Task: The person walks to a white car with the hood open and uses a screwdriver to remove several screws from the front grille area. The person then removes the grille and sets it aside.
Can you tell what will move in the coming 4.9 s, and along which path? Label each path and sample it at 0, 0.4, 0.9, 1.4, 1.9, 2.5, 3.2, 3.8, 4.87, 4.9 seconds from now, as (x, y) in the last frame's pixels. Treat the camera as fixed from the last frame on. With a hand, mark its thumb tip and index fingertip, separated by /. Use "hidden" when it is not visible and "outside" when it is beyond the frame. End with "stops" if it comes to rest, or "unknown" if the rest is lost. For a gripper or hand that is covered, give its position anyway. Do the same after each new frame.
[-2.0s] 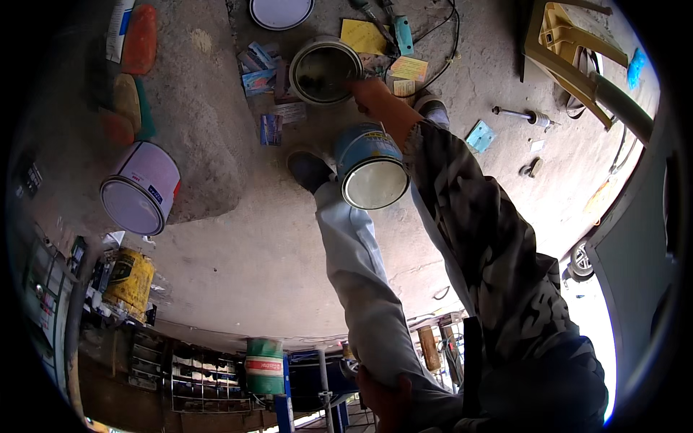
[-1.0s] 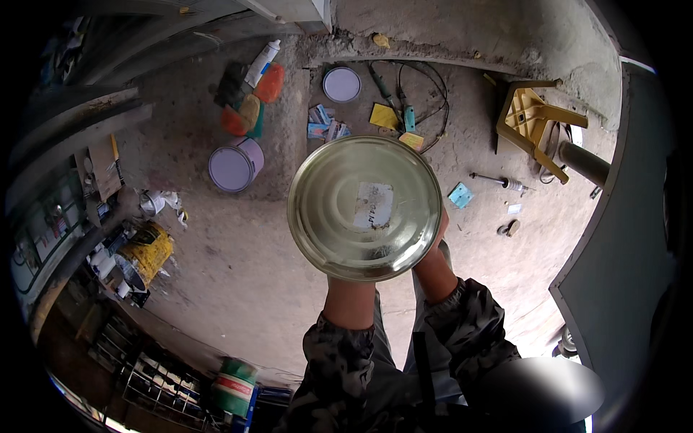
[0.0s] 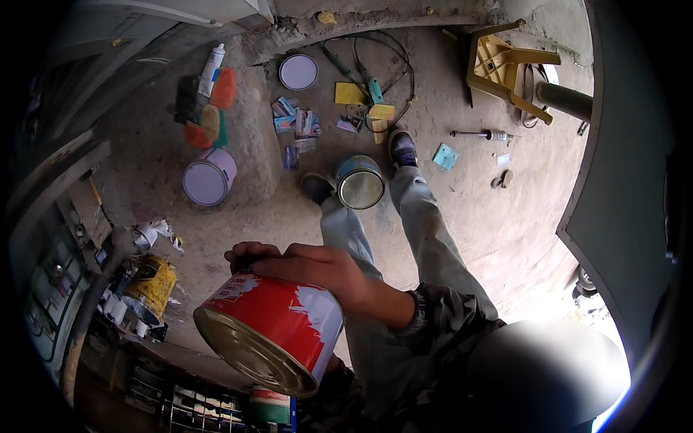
red and white open tin can: (271, 331) (274, 357) (283, 352) (313, 354) (345, 301) (291, 315) (432, 191) (336, 148) (528, 429) (528, 429)
handful of dark screws and clips: hidden hidden hidden hidden hidden hidden (321, 275) (321, 292) (517, 416) (520, 413)
small screwdriver: hidden (319, 253) (384, 228) hidden hidden hidden (374, 249) hidden (454, 394) (458, 393)
left hand: (232, 256)/(218, 258) (228, 278)/(217, 282) (226, 291)/(218, 297) (231, 293)/(227, 301) (288, 264)/(294, 272) (298, 263)/(304, 268) (316, 251)/(319, 269) (314, 268)/(320, 283) (531, 408)/(534, 405) (534, 404)/(535, 403)
right hand: (287, 301)/(262, 269) (281, 312)/(247, 308) (326, 283)/(300, 265) (301, 274)/(294, 296) (351, 234)/(334, 259) (359, 263)/(331, 282) (399, 175)/(404, 199) (351, 145)/(353, 142) (469, 378)/(466, 375) (472, 380)/(469, 377)

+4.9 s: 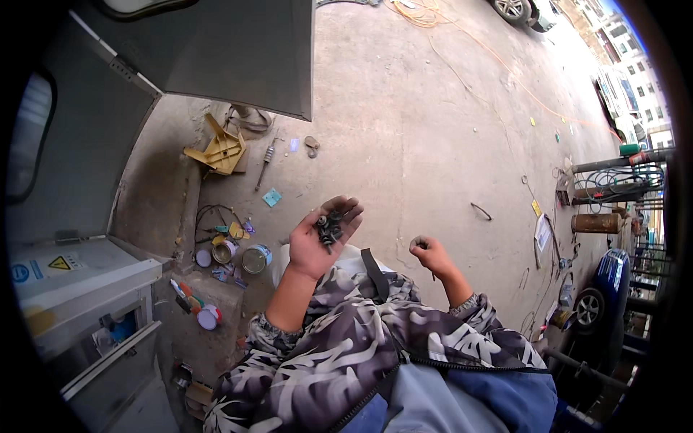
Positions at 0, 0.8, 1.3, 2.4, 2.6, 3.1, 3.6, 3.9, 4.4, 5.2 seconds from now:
handful of dark screws and clips: (329, 228) (504, 115) (553, 99) (583, 90) (585, 85) (589, 86) (592, 86) (592, 83) (587, 73) hidden
small screwdriver: (432, 273) hidden hidden (590, 102) (596, 99) (595, 93) hidden hidden hidden hidden
left hand: (316, 208)/(340, 197) (503, 106)/(515, 115) (551, 91)/(558, 99) (581, 86)/(585, 93) (585, 82)/(586, 88) (591, 87)/(591, 90) (593, 88)/(593, 91) (592, 82)/(592, 85) (588, 75)/(589, 76) (586, 61)/(587, 62)
right hand: (411, 250)/(412, 251) (511, 127)/(511, 124) (559, 107)/(559, 106) (587, 95)/(586, 97) (594, 94)/(592, 94) (593, 90)/(592, 90) (595, 92)/(593, 91) (597, 85)/(596, 85) (590, 74)/(590, 74) (588, 61)/(587, 61)

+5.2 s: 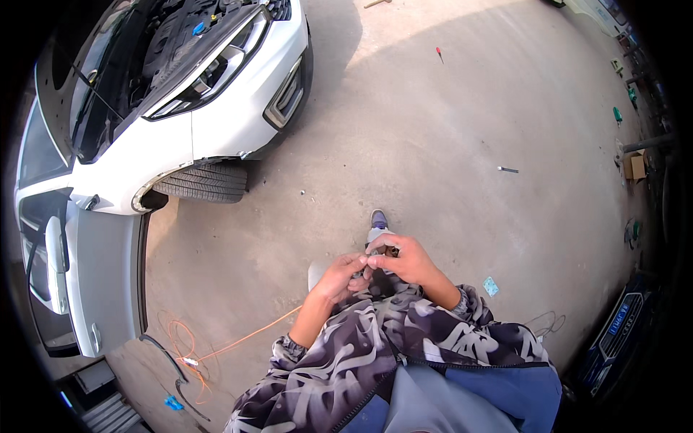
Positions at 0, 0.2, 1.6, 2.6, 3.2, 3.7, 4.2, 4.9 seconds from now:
left hand: (365, 257)/(371, 267) (388, 191)/(398, 201) (305, 2)/(313, 3) outside outside outside stops
right hand: (374, 258)/(374, 250) (407, 185)/(403, 177) outside (261, 1)/(259, 4) (262, 6)/(258, 6) outside outside outside

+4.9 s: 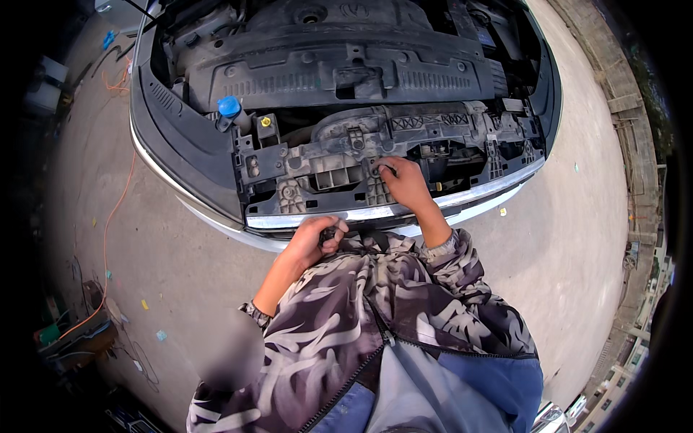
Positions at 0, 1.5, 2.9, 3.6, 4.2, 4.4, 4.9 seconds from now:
left hand: (333, 218)/(342, 229) (289, 198)/(283, 189) (284, 191)/(282, 190) (282, 189)/(280, 187) (269, 183)/(265, 183) stops
right hand: (381, 170)/(381, 161) (385, 178)/(379, 172) (372, 176)/(382, 169) (379, 174)/(389, 166) (383, 173)/(394, 168) stops

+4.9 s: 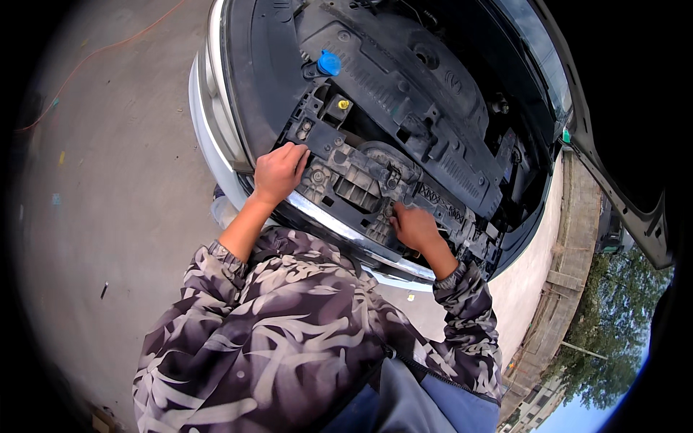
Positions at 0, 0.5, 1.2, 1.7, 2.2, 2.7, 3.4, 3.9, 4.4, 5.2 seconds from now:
small screwdriver: hidden hidden hidden (371, 176) (372, 170) (373, 164) (369, 146) (373, 163) (383, 180) (442, 214)
right hand: (389, 218)/(398, 216) (388, 214)/(397, 214) (329, 183)/(323, 175) (320, 182)/(321, 175) (310, 177)/(320, 175) (317, 183)/(323, 177) (317, 183)/(324, 177) (313, 180)/(321, 174) (318, 183)/(328, 177) (392, 214)/(392, 207)

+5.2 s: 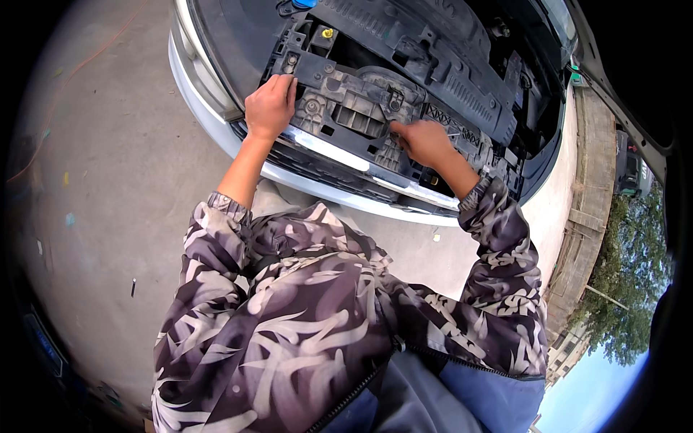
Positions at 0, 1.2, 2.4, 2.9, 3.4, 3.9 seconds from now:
left hand: (293, 82)/(290, 81) (414, 192)/(424, 203) (471, 209)/(470, 214) (465, 193)/(464, 198) (461, 185)/(461, 188) (461, 184)/(460, 187)
right hand: (402, 140)/(400, 132) (428, 218)/(428, 204) (479, 218)/(478, 210) (503, 202)/(505, 199) (498, 198)/(501, 193) (495, 198)/(499, 194)

